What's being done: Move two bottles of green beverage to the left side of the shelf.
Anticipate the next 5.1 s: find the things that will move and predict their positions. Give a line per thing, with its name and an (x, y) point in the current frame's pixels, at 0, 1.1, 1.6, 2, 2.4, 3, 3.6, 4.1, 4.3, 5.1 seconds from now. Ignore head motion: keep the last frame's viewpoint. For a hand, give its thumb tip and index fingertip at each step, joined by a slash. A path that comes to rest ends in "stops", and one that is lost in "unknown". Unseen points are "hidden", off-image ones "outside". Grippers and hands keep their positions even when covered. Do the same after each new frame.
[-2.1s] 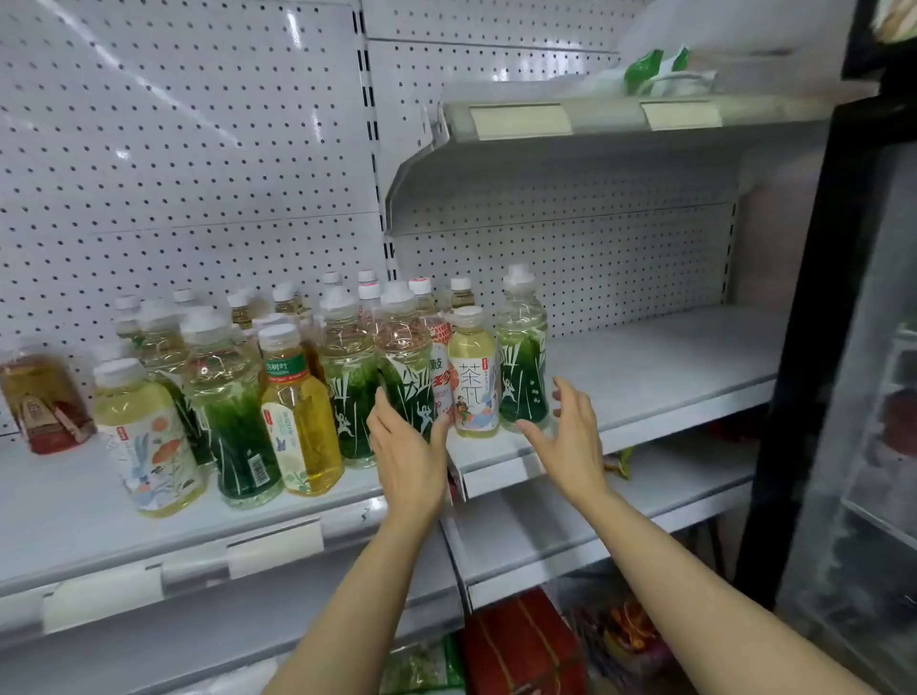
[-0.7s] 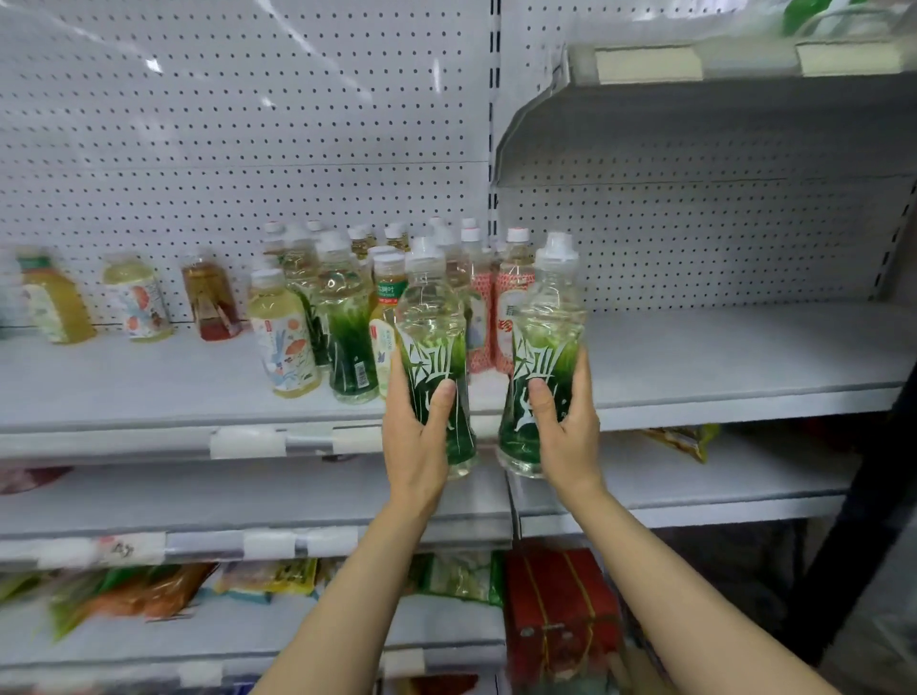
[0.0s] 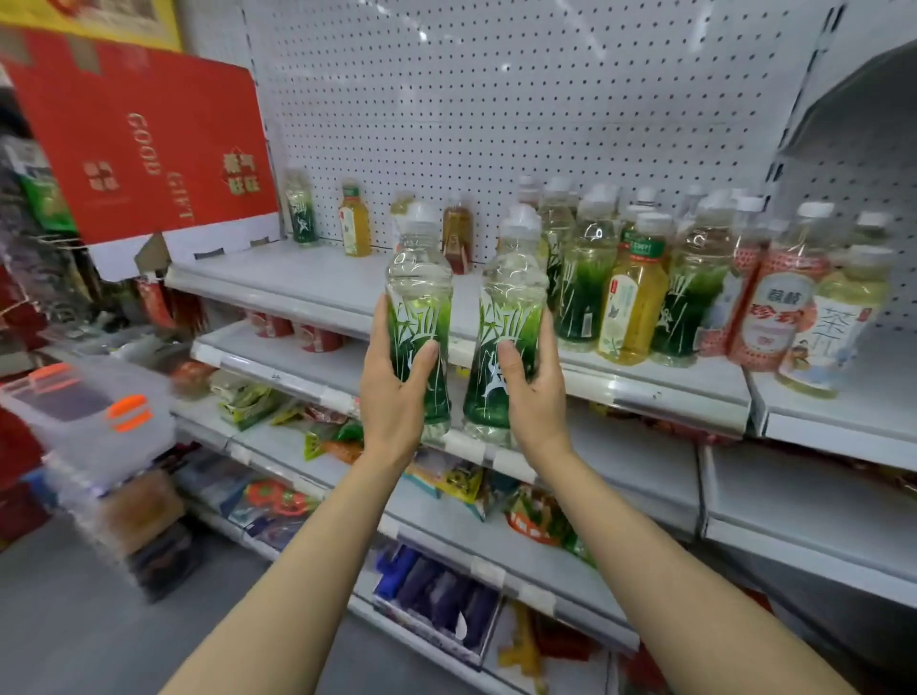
green-label sports drink bottle: (418, 318) (199, 264) (205, 222) (210, 199) (234, 198) (252, 197) (269, 204) stops
green-label sports drink bottle: (509, 327) (274, 272) (269, 229) (276, 213) (296, 216) (314, 210) stops
left hand: (432, 339)/(384, 294) (219, 281)/(178, 248) (223, 236)/(193, 210) (230, 214)/(204, 185) (252, 211)/(228, 186) (269, 206)/(259, 193) (287, 217)/(277, 198) (278, 227)/(261, 208) (274, 233)/(273, 216) (348, 287)/(360, 283)
right hand: (500, 337)/(541, 302) (270, 276)/(307, 255) (265, 234)/(298, 217) (264, 220)/(301, 209) (288, 224)/(315, 208) (309, 218)/(330, 201) (312, 220)/(329, 212) (305, 224)/(320, 214) (303, 229)/(322, 220) (354, 303)/(381, 302)

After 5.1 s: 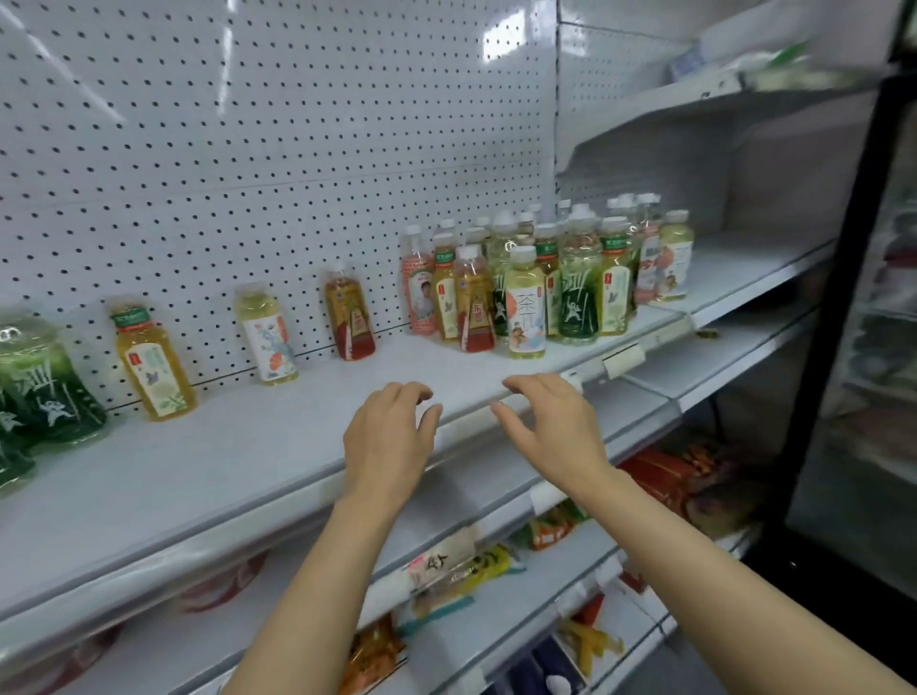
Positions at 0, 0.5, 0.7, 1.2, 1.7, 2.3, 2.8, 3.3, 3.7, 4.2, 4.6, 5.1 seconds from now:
green-label sports drink bottle: (579, 279) (579, 279) (579, 279) (579, 279) (592, 260) (581, 305) (528, 372) (355, 445) (152, 510) outside outside outside
green-label sports drink bottle: hidden (628, 260) (628, 260) (628, 260) (625, 259) (679, 254) (617, 321) (479, 366) (342, 397) (205, 412) (95, 380) (41, 388)
left hand: (434, 401)/(426, 392) (596, 350)/(582, 338) (604, 326)/(587, 314) (591, 292)/(546, 278) (613, 272)/(567, 258) (601, 313)/(562, 298) (554, 385)/(496, 368) (397, 447)/(307, 452) (201, 506)/(66, 517) (32, 516)/outside outside outside
right hand: (499, 403)/(507, 385) (650, 366)/(659, 355) (661, 347)/(670, 336) (652, 299)/(658, 280) (616, 272)/(629, 247) (678, 263)/(681, 238) (618, 326)/(609, 294) (482, 367)/(467, 327) (345, 396)/(349, 346) (201, 407)/(205, 385) (96, 382)/(130, 345) (43, 396)/(77, 354)

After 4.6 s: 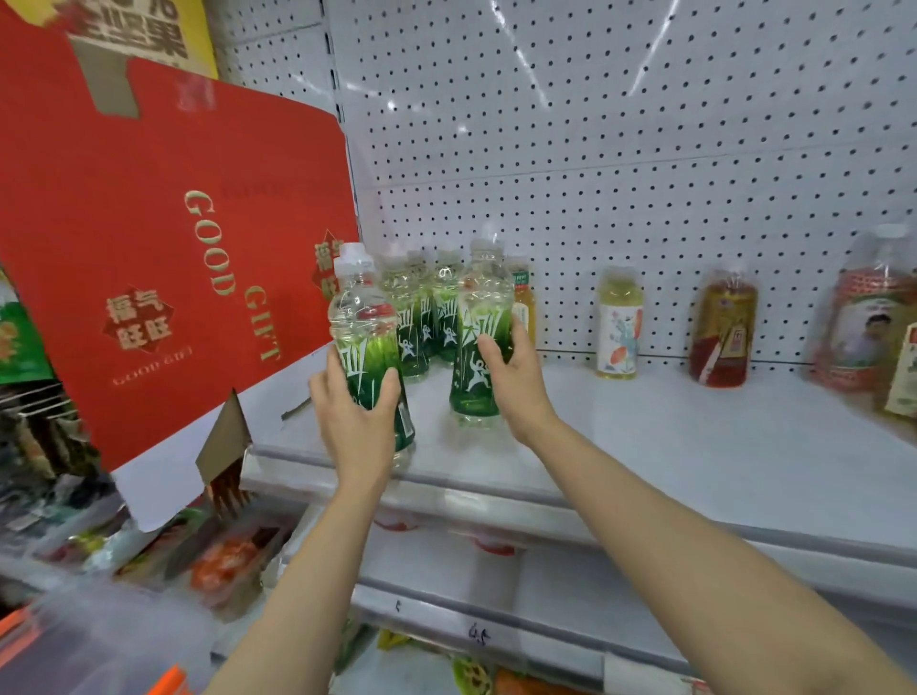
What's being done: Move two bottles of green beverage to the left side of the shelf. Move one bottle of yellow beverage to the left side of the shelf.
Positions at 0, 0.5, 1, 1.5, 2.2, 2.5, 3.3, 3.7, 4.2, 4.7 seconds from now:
green-label sports drink bottle: (368, 355) (369, 325) (376, 330) (378, 325) (391, 327) stops
green-label sports drink bottle: (481, 330) (449, 322) (443, 320) (436, 315) (444, 320) stops
left hand: (388, 367)/(330, 347) (392, 339)/(350, 317) (400, 374)/(369, 346) (401, 367)/(370, 351) (590, 400)/(579, 366) (749, 439)/(732, 399) outside outside outside outside
right hand: (481, 331)/(511, 306) (447, 326)/(474, 300) (435, 341)/(461, 315) (437, 347)/(461, 333) (689, 413)/(721, 384) (910, 480)/outside outside outside outside outside

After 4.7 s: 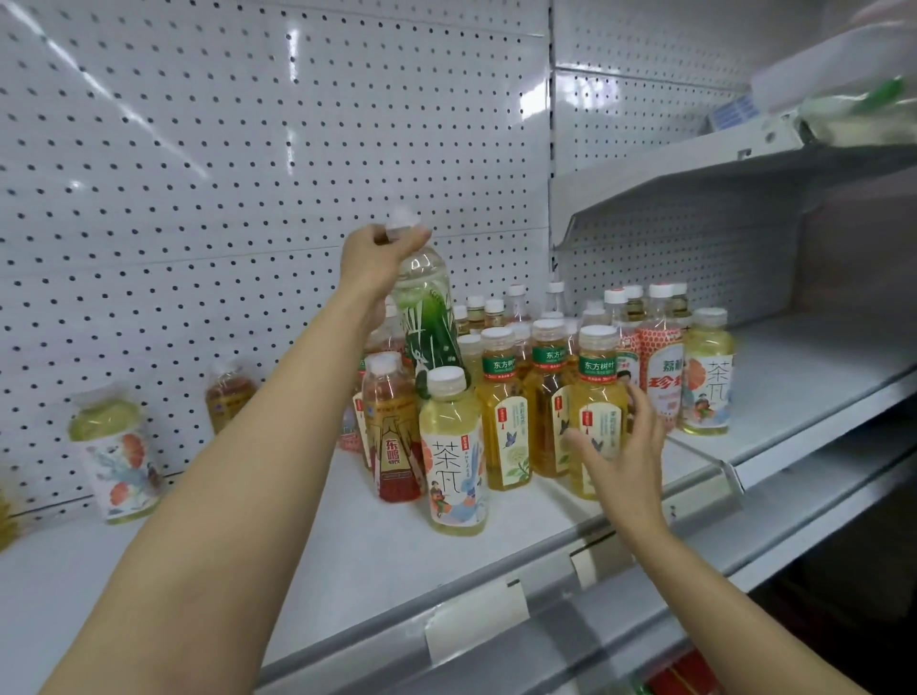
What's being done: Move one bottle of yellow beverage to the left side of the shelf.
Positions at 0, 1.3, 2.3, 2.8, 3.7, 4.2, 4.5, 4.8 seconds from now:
green-label sports drink bottle: (424, 308) (2, 543) outside outside outside stops
yellow tea bottle with green neck band: (598, 416) (355, 549) outside outside outside (12, 480) (28, 469) (15, 471)
left hand: (433, 227)/(416, 241) (3, 311)/outside outside outside outside outside outside outside
right hand: (565, 430)/(626, 378) (321, 589)/(375, 468) outside outside outside outside/(29, 466) outside/(50, 466) outside/(42, 488)

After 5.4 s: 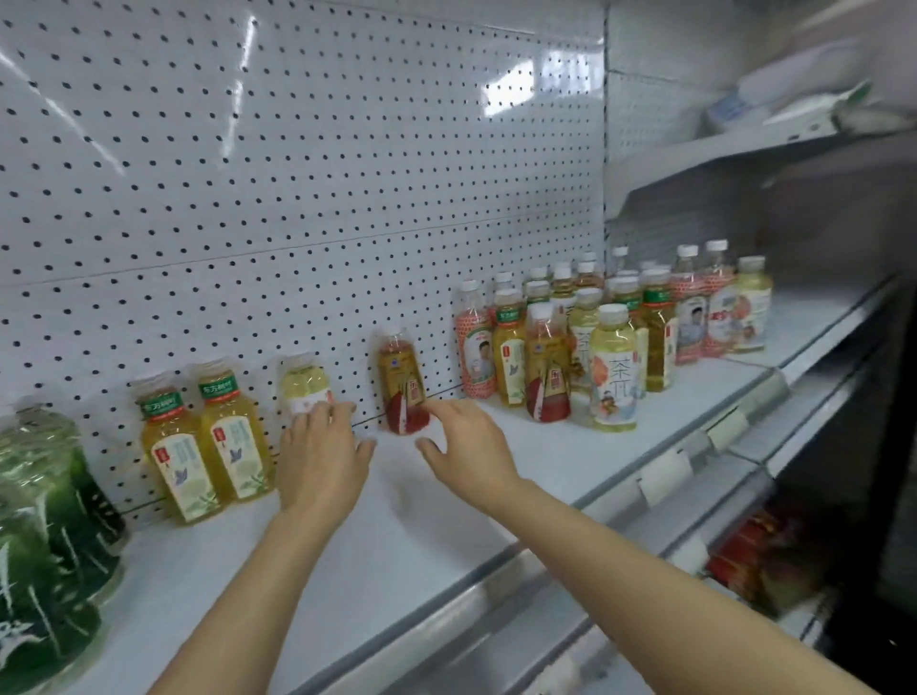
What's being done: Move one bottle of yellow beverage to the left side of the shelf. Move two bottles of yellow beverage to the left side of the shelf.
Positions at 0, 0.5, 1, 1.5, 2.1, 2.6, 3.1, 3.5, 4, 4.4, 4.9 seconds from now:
yellow tea bottle with green neck band: (630, 337) (630, 337) (630, 337) (630, 337) (639, 318) (666, 241) (641, 338) (572, 451) (383, 516) (251, 535) (184, 508)
yellow tea bottle with green neck band: (658, 330) (658, 330) (658, 330) (658, 330) (644, 334) (688, 307) (692, 344) (644, 414) (483, 430) (387, 448) (290, 465)
left hand: (371, 434)/(348, 404) (534, 406)/(504, 385) (576, 328)/(545, 322) (632, 274)/(596, 270) (637, 273)/(619, 280) (650, 164)/(643, 182) (612, 242)/(614, 262) (540, 334)/(537, 351) (339, 384)/(350, 395) (192, 417)/(213, 421) (146, 417)/(160, 419)
right hand: (419, 434)/(425, 399) (630, 404)/(628, 376) (696, 375)/(695, 352) (677, 348)/(682, 322) (641, 360)/(642, 336) (684, 327)/(678, 308) (695, 371)/(679, 338) (659, 452)/(625, 398) (472, 469)/(478, 415) (365, 490)/(388, 435) (259, 509)/(298, 451)

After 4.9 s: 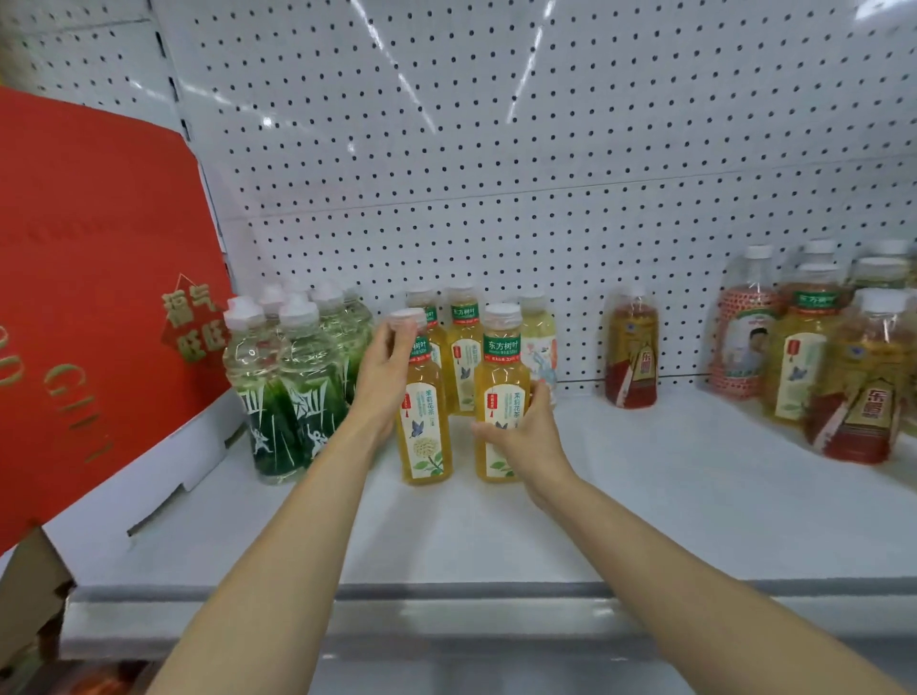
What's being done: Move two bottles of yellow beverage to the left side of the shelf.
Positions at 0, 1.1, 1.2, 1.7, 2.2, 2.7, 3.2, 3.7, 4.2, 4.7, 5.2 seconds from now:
yellow tea bottle with green neck band: (420, 400) (423, 370) stops
yellow tea bottle with green neck band: (503, 396) (468, 368) stops
yellow tea bottle with green neck band: (802, 347) (802, 347) (802, 347) (802, 347) (802, 347) (802, 347) (797, 346) (793, 289) (770, 246) (797, 293) (642, 398)
yellow tea bottle with green neck band: (879, 296) (879, 296) (879, 296) (879, 296) (879, 296) (879, 296) (879, 296) (880, 330) outside outside (781, 380)
left hand: (411, 320)/(419, 325) (444, 399)/(417, 370) (445, 397)/(419, 371) (471, 372)/(426, 330) (714, 366)/(681, 334) (817, 288)/(770, 274) (854, 272)/(822, 275) (805, 224)/(797, 232) (771, 157)/(762, 170) (788, 177)/(782, 203) (658, 280)/(645, 286)
right hand: (470, 423)/(512, 386) (442, 393)/(483, 374) (442, 392)/(482, 375) (528, 401)/(558, 375) (794, 376)/(814, 337) outside outside (854, 285)/(863, 261) outside outside (787, 229)/(755, 230)

